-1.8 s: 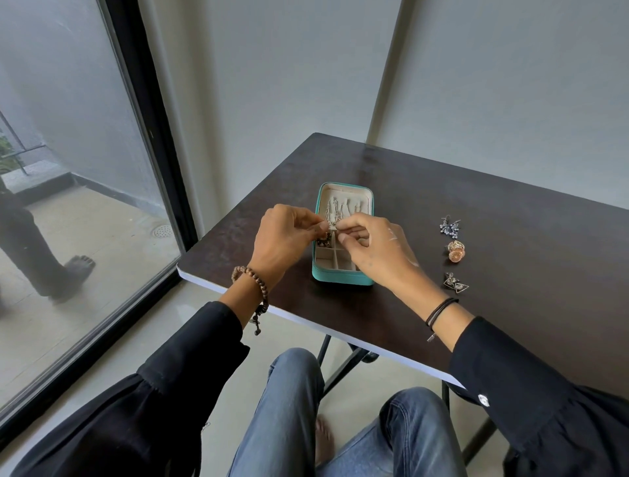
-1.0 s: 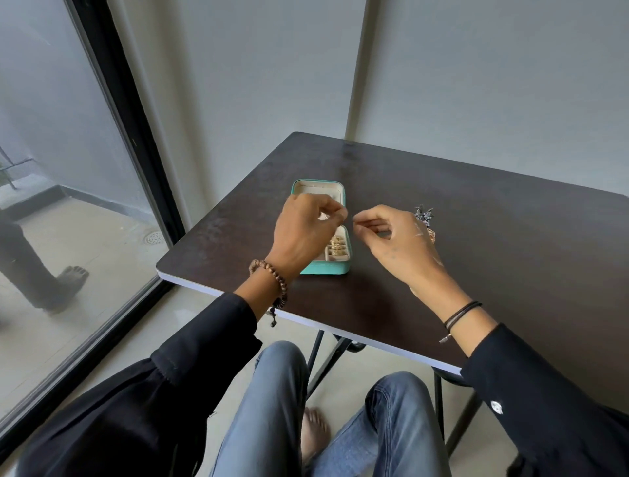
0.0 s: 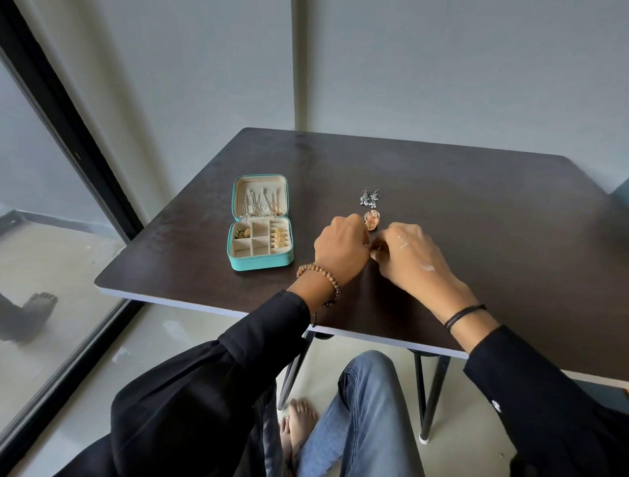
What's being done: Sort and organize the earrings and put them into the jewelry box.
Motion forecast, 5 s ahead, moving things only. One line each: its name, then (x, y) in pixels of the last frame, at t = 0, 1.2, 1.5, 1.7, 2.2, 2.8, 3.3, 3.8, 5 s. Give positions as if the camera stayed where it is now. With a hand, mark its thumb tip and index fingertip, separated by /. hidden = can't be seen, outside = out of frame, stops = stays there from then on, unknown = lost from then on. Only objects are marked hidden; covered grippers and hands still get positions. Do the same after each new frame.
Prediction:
small silver drop earring: hidden (324, 216) (294, 215) (282, 215) (249, 211) hidden hidden (257, 232) (257, 232)
small silver drop earring: hidden (336, 220) (312, 218) (299, 216) (258, 214) hidden hidden (262, 233) (262, 233)
rose gold and peach earring: (372, 223) (372, 223) (372, 223) (372, 223) (372, 223) (372, 223) (372, 223) (372, 223) (391, 214)
left hand: (362, 242)/(363, 239) (327, 220)/(331, 213) (268, 192)/(301, 204) (266, 192)/(287, 203) (249, 208)/(249, 197) (265, 224)/(265, 219) (294, 207)/(300, 203) (360, 214)/(364, 213) (364, 213)/(376, 217)
right hand: (377, 248)/(375, 247) (343, 223)/(331, 215) (324, 192)/(306, 208) (311, 189)/(294, 206) (257, 219)/(257, 206) (275, 217)/(272, 209) (325, 213)/(322, 208) (388, 208)/(384, 207) (397, 209)/(385, 206)

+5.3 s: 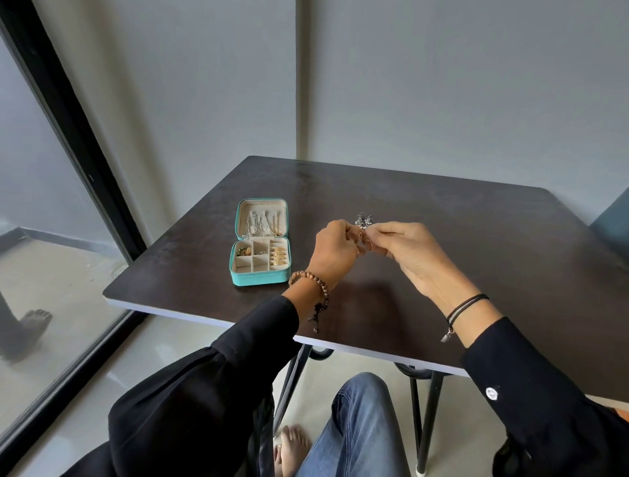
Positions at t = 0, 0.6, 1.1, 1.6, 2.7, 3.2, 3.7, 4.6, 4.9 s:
rose gold and peach earring: (358, 239) (330, 239) (283, 229) (217, 234) (243, 261) (247, 264) (246, 270) stops
rose gold and peach earring: (367, 240) (347, 242) (301, 236) (234, 243) (251, 262) (251, 263) (252, 270) stops
left hand: (346, 246)/(360, 243) (325, 220)/(338, 228) (287, 235)/(286, 223) (222, 235)/(222, 222) (246, 258)/(245, 251) (245, 261)/(246, 248) (228, 257)/(243, 252) (340, 233)/(343, 229) (346, 224)/(348, 222)
right hand: (369, 232)/(363, 232) (352, 222)/(346, 229) (309, 207)/(299, 224) (235, 248)/(238, 235) (252, 259)/(251, 253) (258, 260)/(250, 253) (265, 260)/(250, 262) (359, 237)/(355, 233) (379, 225)/(381, 223)

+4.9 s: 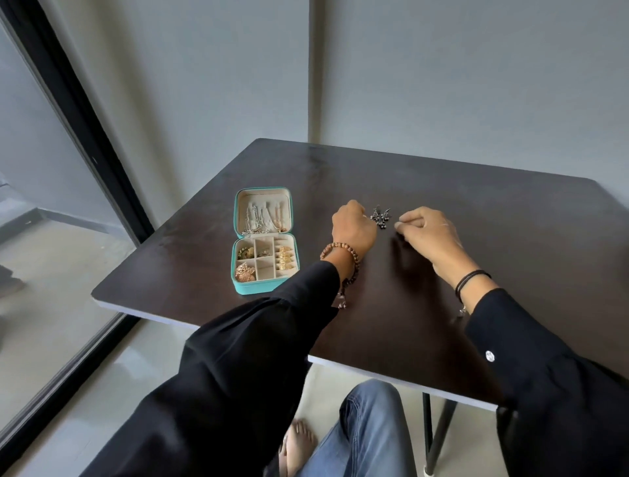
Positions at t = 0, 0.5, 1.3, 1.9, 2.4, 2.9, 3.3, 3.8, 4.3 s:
dark silver dangling earring: (376, 217) (380, 221) (385, 226) (379, 235) (339, 215) (287, 222) (253, 225) (251, 243) (253, 256)
dark silver dangling earring: (384, 218) (388, 221) (395, 225) (399, 235) (363, 213) (307, 222) (268, 225) (264, 246) (265, 258)
left hand: (360, 220)/(362, 217) (378, 212)/(378, 210) (385, 214)/(386, 216) (389, 206)/(394, 209) (309, 167)/(350, 189) (265, 180)/(298, 192) (246, 207)/(256, 201) (236, 221)/(246, 217) (242, 232)/(245, 232)
right hand: (397, 222)/(400, 219) (388, 205)/(387, 207) (399, 213)/(391, 208) (402, 197)/(396, 201) (395, 162)/(362, 192) (353, 159)/(308, 199) (272, 216)/(275, 205) (270, 236)/(270, 229) (272, 247)/(265, 244)

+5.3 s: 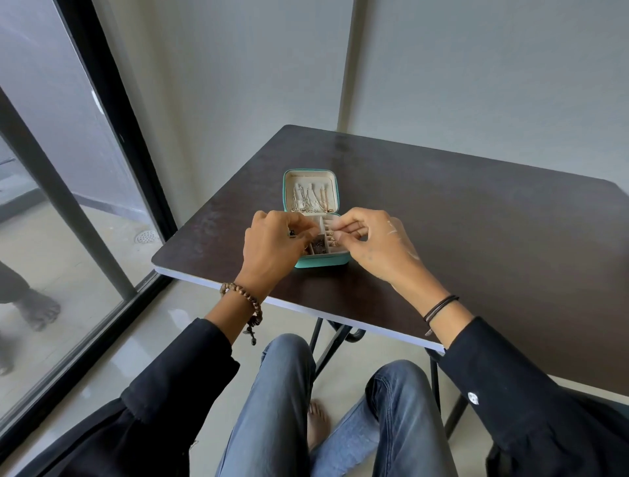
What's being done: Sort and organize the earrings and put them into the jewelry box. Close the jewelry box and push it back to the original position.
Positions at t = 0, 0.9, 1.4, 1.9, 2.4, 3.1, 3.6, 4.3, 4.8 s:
teal jewelry box: (316, 224) (316, 222) (400, 227) (446, 234) (444, 235) (448, 246) (446, 248) (443, 253) (445, 254)
left hand: (317, 228)/(315, 225) (335, 267)/(302, 215) (411, 273)/(383, 224) (461, 284)/(425, 223) (442, 279)/(408, 208) (444, 280)/(403, 206) (440, 281)/(402, 205) (441, 277)/(387, 200) (441, 276)/(386, 200)
right hand: (337, 233)/(332, 228) (344, 221)/(342, 217) (428, 220)/(427, 220) (473, 236)/(472, 236) (474, 208)/(460, 222) (500, 206)/(485, 216) (416, 211)/(434, 225) (413, 216)/(417, 219) (419, 220)/(417, 222)

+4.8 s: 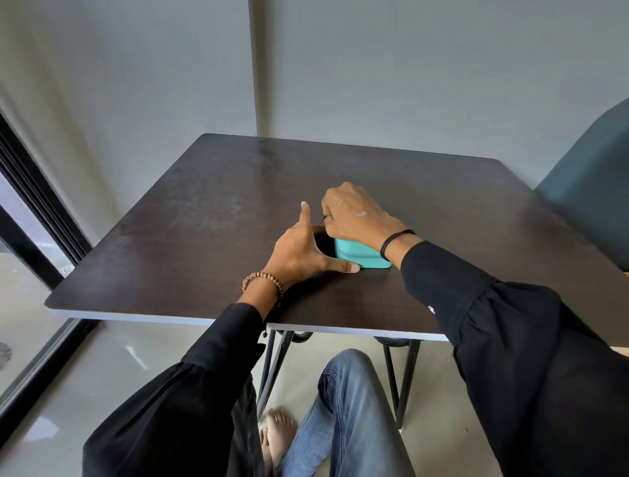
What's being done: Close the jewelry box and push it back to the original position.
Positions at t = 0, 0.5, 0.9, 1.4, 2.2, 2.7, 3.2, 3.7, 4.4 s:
teal jewelry box: (363, 244) (373, 233) (367, 235) (369, 236) (368, 236) (367, 236) (363, 237) (364, 237) (289, 171)
left hand: (360, 265)/(303, 200) (346, 263)/(313, 196) (352, 264)/(344, 207) (363, 264)/(350, 210) (365, 263)/(351, 212) (363, 263)/(351, 211) (357, 261)/(349, 211) (359, 257)/(341, 221) (277, 187)/(272, 166)
right hand: (336, 215)/(333, 217) (330, 233)/(332, 240) (359, 257)/(343, 254) (364, 262)/(368, 264) (408, 233)/(404, 227) (399, 223)/(382, 213) (396, 224)/(376, 214) (396, 211)/(398, 234) (311, 163)/(311, 167)

